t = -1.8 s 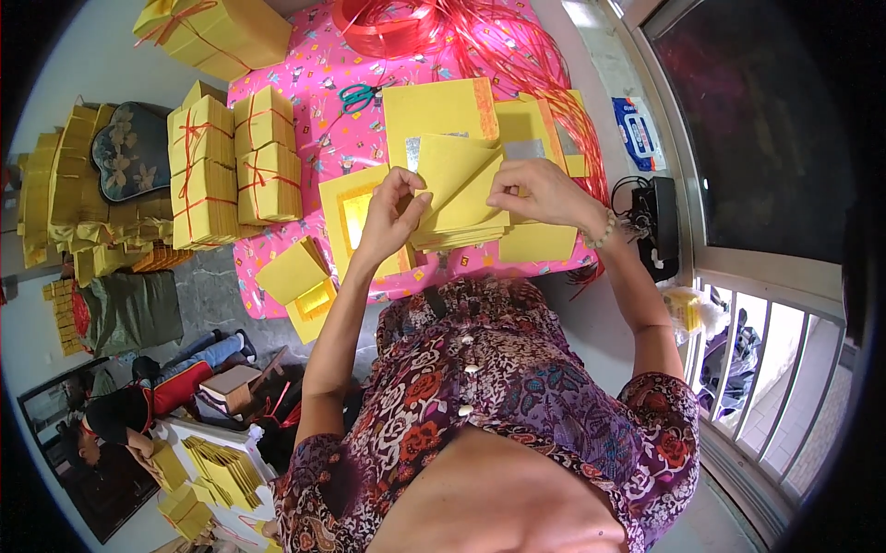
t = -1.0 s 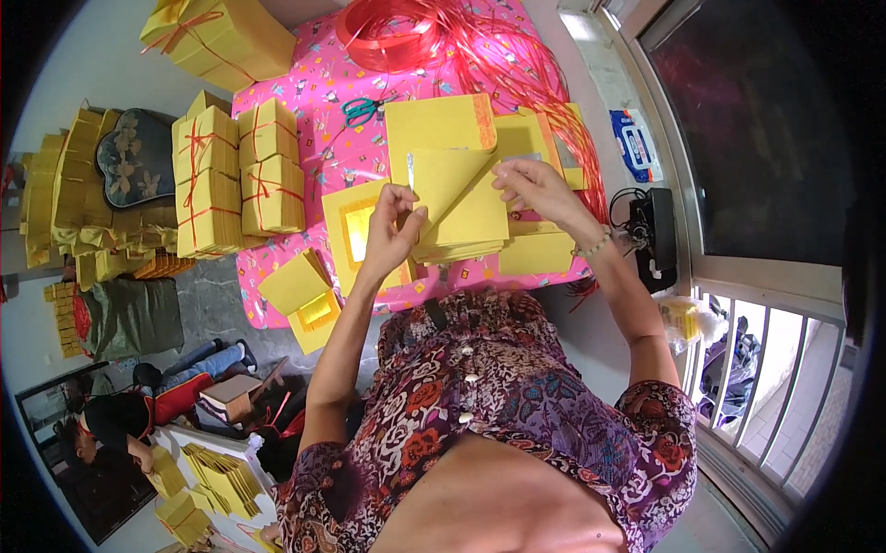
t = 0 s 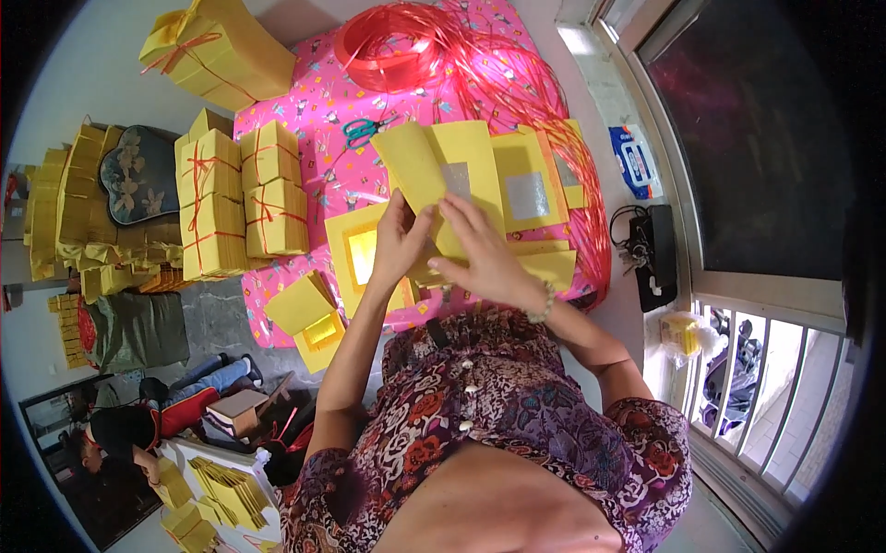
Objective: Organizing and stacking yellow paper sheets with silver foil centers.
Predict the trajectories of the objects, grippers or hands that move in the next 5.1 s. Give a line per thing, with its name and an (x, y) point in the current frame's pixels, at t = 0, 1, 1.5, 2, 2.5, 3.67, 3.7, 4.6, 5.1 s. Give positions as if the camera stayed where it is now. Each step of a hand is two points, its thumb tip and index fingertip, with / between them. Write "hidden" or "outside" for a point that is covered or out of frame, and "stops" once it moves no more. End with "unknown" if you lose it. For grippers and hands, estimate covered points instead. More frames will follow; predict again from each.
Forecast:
left hand: (432, 207)/(429, 194) (464, 203)/(451, 201) stops
right hand: (440, 256)/(445, 201) (459, 237)/(468, 183) (461, 238)/(468, 185) (466, 232)/(468, 189) (471, 228)/(468, 192) stops

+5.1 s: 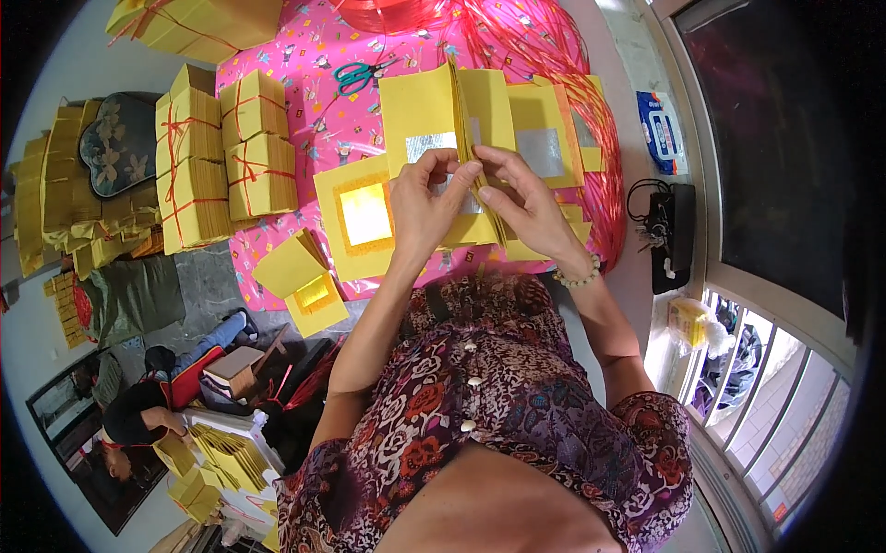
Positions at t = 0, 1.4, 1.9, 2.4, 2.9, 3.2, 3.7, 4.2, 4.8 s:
batch of yellow sheets with silver foil and orange edge: (422, 138) (441, 142) (439, 151) (441, 161) (442, 160) (439, 161) (392, 148) (415, 163) (436, 153)
single yellow sheet with silver foil: (541, 138) (541, 138) (541, 138) (541, 138) (549, 138) (555, 134) (622, 63) (495, 137) hidden
left hand: (476, 167)/(458, 163) (449, 159)/(454, 159) (403, 167)/(387, 138) (411, 170)/(400, 146) (411, 168)/(402, 145) (408, 171)/(398, 147) (377, 166)/(376, 144) (385, 173)/(374, 150) (398, 159)/(379, 135)
right hand: (483, 192)/(478, 152) (486, 174)/(492, 143) (498, 163)/(488, 138) (570, 170)/(583, 171) (577, 162)/(582, 166) (587, 149)/(593, 150) (629, 126)/(626, 120) (512, 188)/(512, 183) (509, 166)/(517, 177)

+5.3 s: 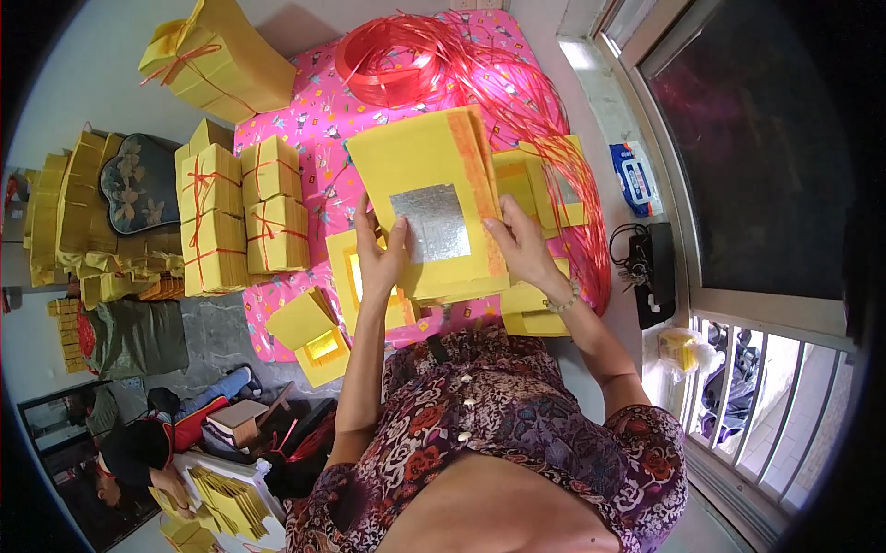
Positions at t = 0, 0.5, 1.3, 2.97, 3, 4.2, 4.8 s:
batch of yellow sheets with silver foil and orange edge: (433, 207) (439, 198) (440, 207) (450, 225) (450, 224) (451, 226) (453, 215)
left hand: (401, 222)/(371, 191) (407, 226)/(387, 199) (416, 239)/(402, 219) (411, 223)/(386, 194) (411, 222)/(385, 193) (416, 219)/(435, 183) (437, 185)/(430, 155)
right hand: (486, 222)/(493, 217) (490, 222)/(495, 195) (487, 230)/(483, 205) (484, 211)/(495, 211) (485, 210)/(496, 211) (469, 240)/(461, 220) (467, 211)/(457, 198)

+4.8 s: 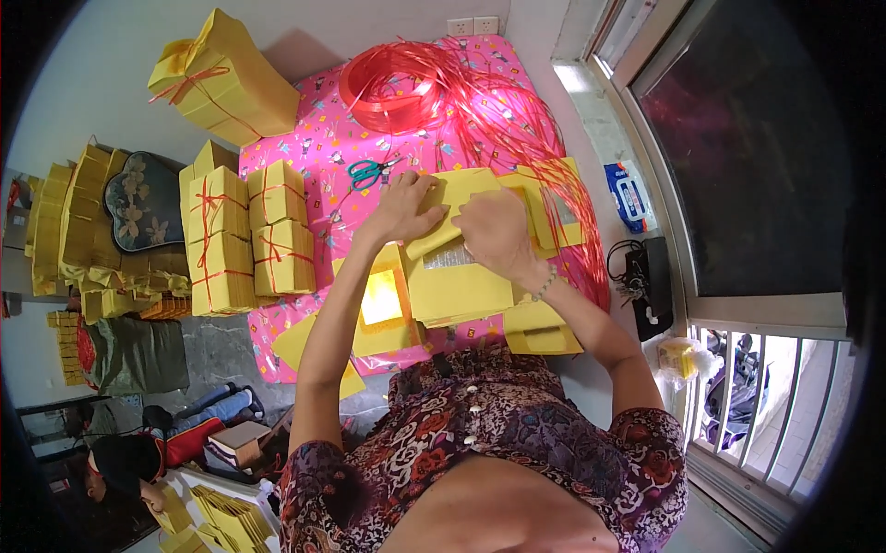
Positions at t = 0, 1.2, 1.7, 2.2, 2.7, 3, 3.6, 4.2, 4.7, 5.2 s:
batch of yellow sheets with silver foil and orange edge: (457, 238) (482, 219) (480, 223) (485, 232) (487, 240) (463, 235) (454, 235) (456, 244) (487, 275) (482, 269)
left hand: (442, 210)/(434, 181) (463, 238)/(447, 222) (465, 232)/(449, 209) (463, 234)/(454, 213) (467, 241)/(459, 221) (449, 229)/(438, 202) (442, 231)/(428, 203) (444, 236)/(432, 210) (473, 266)/(470, 246) (470, 263)/(460, 233)
right hand: (470, 234)/(460, 221) (515, 225)/(504, 208) (518, 228)/(509, 221) (533, 216)/(522, 211) (534, 205)/(525, 219) (504, 204)/(497, 215) (487, 239)/(488, 255) (494, 263)/(493, 274) (530, 232)/(524, 235) (574, 335)/(572, 343)

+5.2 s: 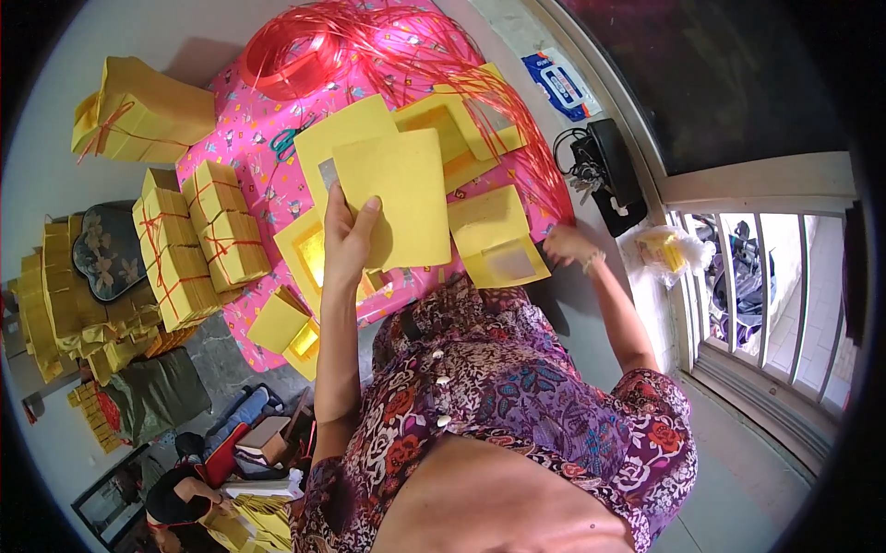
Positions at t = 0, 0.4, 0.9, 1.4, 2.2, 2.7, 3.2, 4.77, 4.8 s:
batch of yellow sheets with silver foil and orange edge: (395, 199) (415, 208) (506, 261) (496, 226) (479, 205) (479, 212) (472, 214) (373, 265) (373, 265)
batch of yellow sheets with silver foil: (336, 135) (336, 135) (336, 135) (336, 135) (336, 135) (336, 135) (336, 135) (303, 204) (302, 203)
folded yellow paper packet: (493, 232) (491, 229) (476, 209) hidden hidden hidden hidden hidden hidden
left hand: (376, 197)/(361, 169) (392, 210)/(383, 188) (500, 257)/(508, 231) (491, 222)/(489, 194) (475, 279)/(483, 243) (480, 279)/(487, 261) (474, 269)/(482, 242) (367, 263)/(356, 239) (367, 262)/(356, 239)
right hand: (543, 245)/(544, 254) (522, 258)/(507, 249) (528, 200)/(496, 216) (517, 218)/(507, 215) (514, 195)/(507, 195) (509, 206)/(514, 201) (508, 209)/(515, 196) (425, 233)/(415, 210) (424, 232)/(417, 211)

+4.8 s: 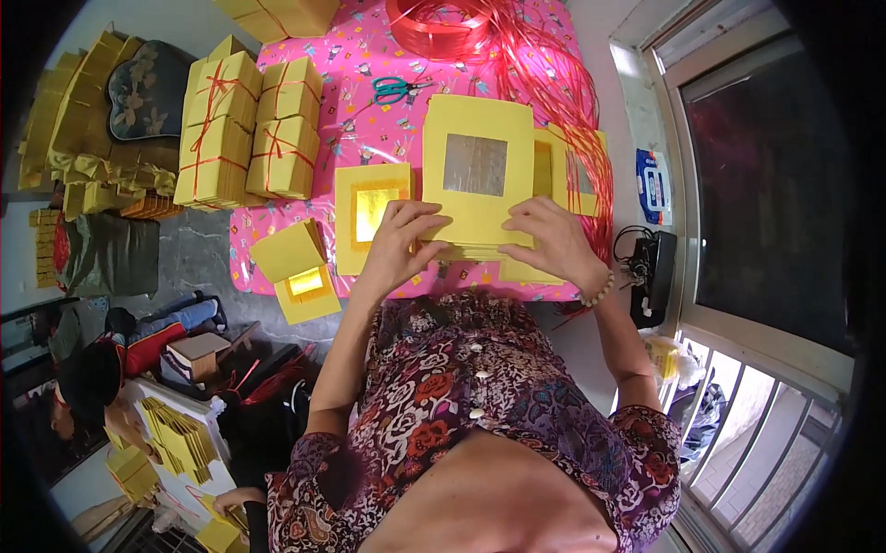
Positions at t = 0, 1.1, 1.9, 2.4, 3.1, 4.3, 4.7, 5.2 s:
left hand: (439, 245)/(445, 219) (441, 215)/(435, 219) (442, 232)/(443, 208) (440, 235)/(442, 210) (446, 235)/(443, 212) (447, 237)/(445, 212) (440, 198)/(436, 190) (481, 218)/(480, 200)
right hand: (510, 248)/(514, 227) (504, 211)/(510, 216) (507, 212)/(511, 216) (506, 213)/(511, 216) (505, 218)/(510, 220) (505, 211)/(511, 214) (559, 180)/(553, 176) (529, 198)/(521, 176)

